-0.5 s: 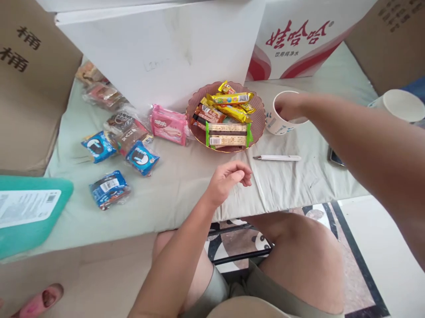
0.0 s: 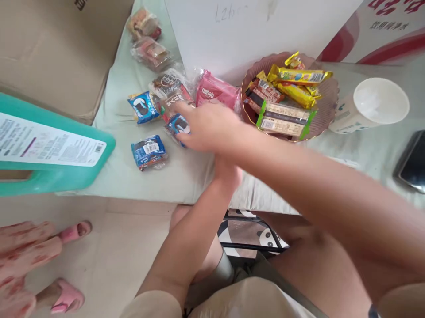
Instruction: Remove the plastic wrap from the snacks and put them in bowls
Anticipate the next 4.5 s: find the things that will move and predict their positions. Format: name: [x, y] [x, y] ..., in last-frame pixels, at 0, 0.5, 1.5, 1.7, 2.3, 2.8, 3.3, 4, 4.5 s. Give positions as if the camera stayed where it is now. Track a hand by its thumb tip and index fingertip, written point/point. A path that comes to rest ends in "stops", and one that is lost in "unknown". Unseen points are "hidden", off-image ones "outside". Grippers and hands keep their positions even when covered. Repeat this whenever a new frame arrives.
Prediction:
clear plastic wrap: [178, 129] [337, 136] [304, 170] [293, 174] [287, 161] [276, 157] [258, 173] [251, 164] [261, 155]
blue cookie packet: [178, 127] [346, 137] [295, 167] [287, 171] [281, 156] [272, 153] [256, 171] [267, 167] [278, 155]
brown snack packet: hidden [321, 146] hidden hidden hidden hidden hidden [276, 174] [286, 165]
white utility knife: hidden hidden [404, 165] [346, 167] [328, 169] [298, 174] [325, 164] [332, 170] [332, 170]
right hand: [184, 136]/[178, 114] [315, 154]/[368, 111] [383, 166]/[375, 170] [313, 170]/[324, 173] [327, 174]/[316, 170] [298, 179]/[291, 170] [323, 170]/[325, 158] [307, 176]/[299, 178] [307, 176]/[307, 159]

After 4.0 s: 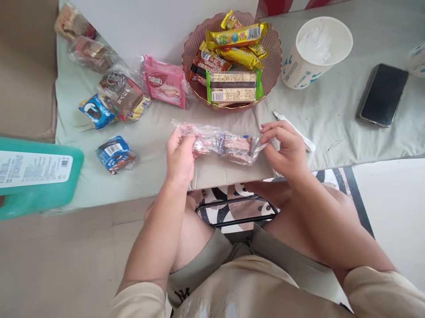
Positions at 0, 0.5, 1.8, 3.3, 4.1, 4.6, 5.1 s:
clear plastic wrap: [219, 144] [225, 133] [238, 150] [227, 152] [235, 150] stops
blue cookie packet: [234, 143] [241, 129] [236, 129] [278, 128] [187, 52] [201, 59] [201, 59]
brown snack packet: [238, 147] [243, 136] [245, 143] [279, 136] [190, 37] [282, 40] [273, 58]
left hand: [196, 133]/[192, 129] [200, 135]/[186, 120] [234, 153]/[244, 130] [200, 121]/[203, 122] [208, 117]/[212, 120] [211, 116]/[216, 119] [211, 120]/[212, 126]
right hand: [266, 141]/[259, 145] [266, 140]/[263, 125] [262, 157]/[256, 154] [265, 142]/[277, 113] [185, 49]/[194, 47] [279, 42]/[296, 24] [269, 123]/[271, 91]

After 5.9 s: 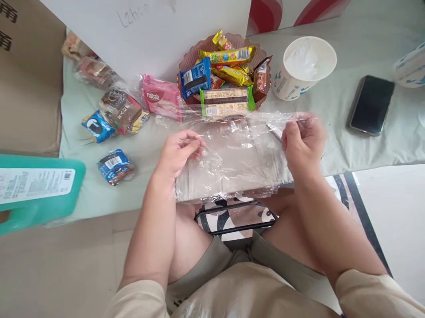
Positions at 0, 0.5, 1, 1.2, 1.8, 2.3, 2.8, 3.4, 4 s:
clear plastic wrap: [236, 155] [236, 146] [239, 156] [234, 157] [225, 177] [234, 141] [257, 134] [241, 153] [250, 144]
left hand: [204, 143]/[197, 139] [190, 129]/[183, 130] [171, 121]/[181, 148] [187, 138]/[183, 140] [181, 175]/[184, 157] [172, 122]/[211, 131] [230, 172]/[232, 133] [228, 155]/[226, 151] [234, 158]/[231, 160]
right hand: [289, 120]/[290, 124] [276, 126]/[283, 129] [294, 138]/[302, 148] [287, 148]/[289, 163] [253, 169]/[245, 137] [249, 153]/[263, 155] [255, 161]/[267, 168] [253, 155]/[258, 159] [262, 148]/[260, 153]

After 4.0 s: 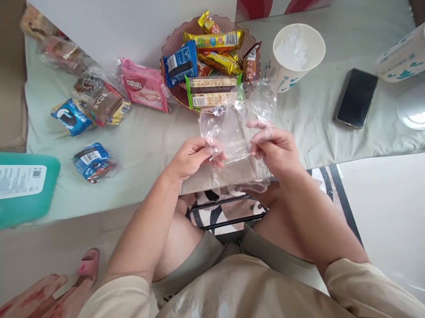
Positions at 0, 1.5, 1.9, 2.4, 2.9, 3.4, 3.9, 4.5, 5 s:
clear plastic wrap: [238, 137] [237, 146] [238, 148] [257, 145] [252, 135] hidden hidden [302, 47] [302, 47]
left hand: [222, 152]/[219, 154] [226, 140]/[223, 139] [220, 140]/[222, 143] [261, 154]/[253, 135] [258, 138]/[251, 130] [293, 50]/[306, 43] [294, 66]/[324, 42] [145, 105]/[158, 97] unknown
right hand: [250, 141]/[248, 146] [241, 141]/[247, 137] [252, 135]/[256, 141] [260, 147]/[271, 147] [260, 134]/[264, 123] [337, 69]/[321, 89] [324, 75]/[307, 98] [259, 121]/[255, 138] [239, 120]/[239, 139]

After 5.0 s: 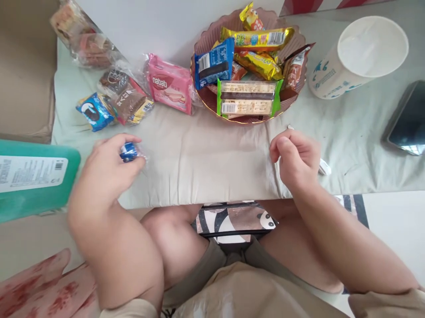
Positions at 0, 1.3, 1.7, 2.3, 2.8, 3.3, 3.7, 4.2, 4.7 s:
white utility knife: [311, 153] [283, 151] [276, 147] [313, 144] [318, 135] [322, 142] stops
clear plastic wrap: hidden [246, 154] [262, 142] [264, 144] [256, 156] [256, 162] [258, 169] [249, 165] [254, 169]
blue cookie packet: hidden [246, 152] [262, 142] [269, 145] [258, 159] [266, 166] [265, 171] [260, 171] [263, 174]
brown snack packet: hidden [243, 158] [251, 143] [255, 145] [252, 157] [260, 164] [257, 169] [254, 169] [257, 172]
right hand: [277, 134]/[272, 155] [281, 153]/[272, 150] [277, 155]/[275, 166] [304, 147]/[301, 154] [305, 138]/[307, 128] [282, 162]/[265, 135] [275, 163]/[262, 146] [277, 164]/[261, 159] [276, 151]/[271, 155]

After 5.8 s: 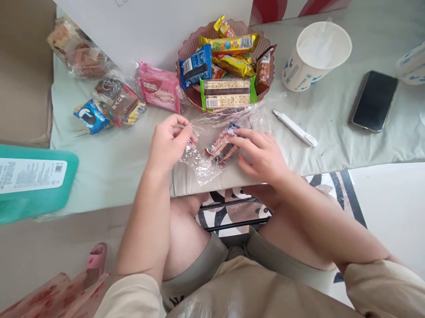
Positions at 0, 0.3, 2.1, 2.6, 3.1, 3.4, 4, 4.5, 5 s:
clear plastic wrap: [222, 146] [215, 147] [222, 150] [231, 149] [232, 151] [237, 148] [234, 165] [227, 174] [232, 167]
blue cookie packet: [227, 140] [229, 141] hidden [234, 37] [232, 42] stops
brown snack packet: [222, 146] [217, 150] hidden [228, 50] [222, 70] [227, 68] stops
right hand: [244, 154]/[227, 143] [239, 161]/[234, 144] unknown

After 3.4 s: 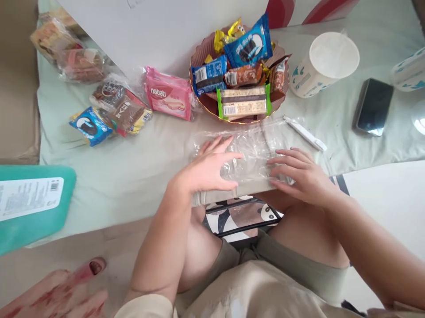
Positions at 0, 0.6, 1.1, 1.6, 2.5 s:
clear plastic wrap: [252, 155] [253, 173] [252, 184] [256, 177] [249, 180]
left hand: [233, 184]/[241, 159] [236, 198]/[237, 199] [221, 183]/[215, 187] [218, 191]/[214, 183] [220, 160]/[205, 162]
right hand: [273, 184]/[273, 176] [294, 202]/[293, 193] [300, 194]/[310, 199] [301, 178]/[306, 184] [307, 201]/[297, 182]

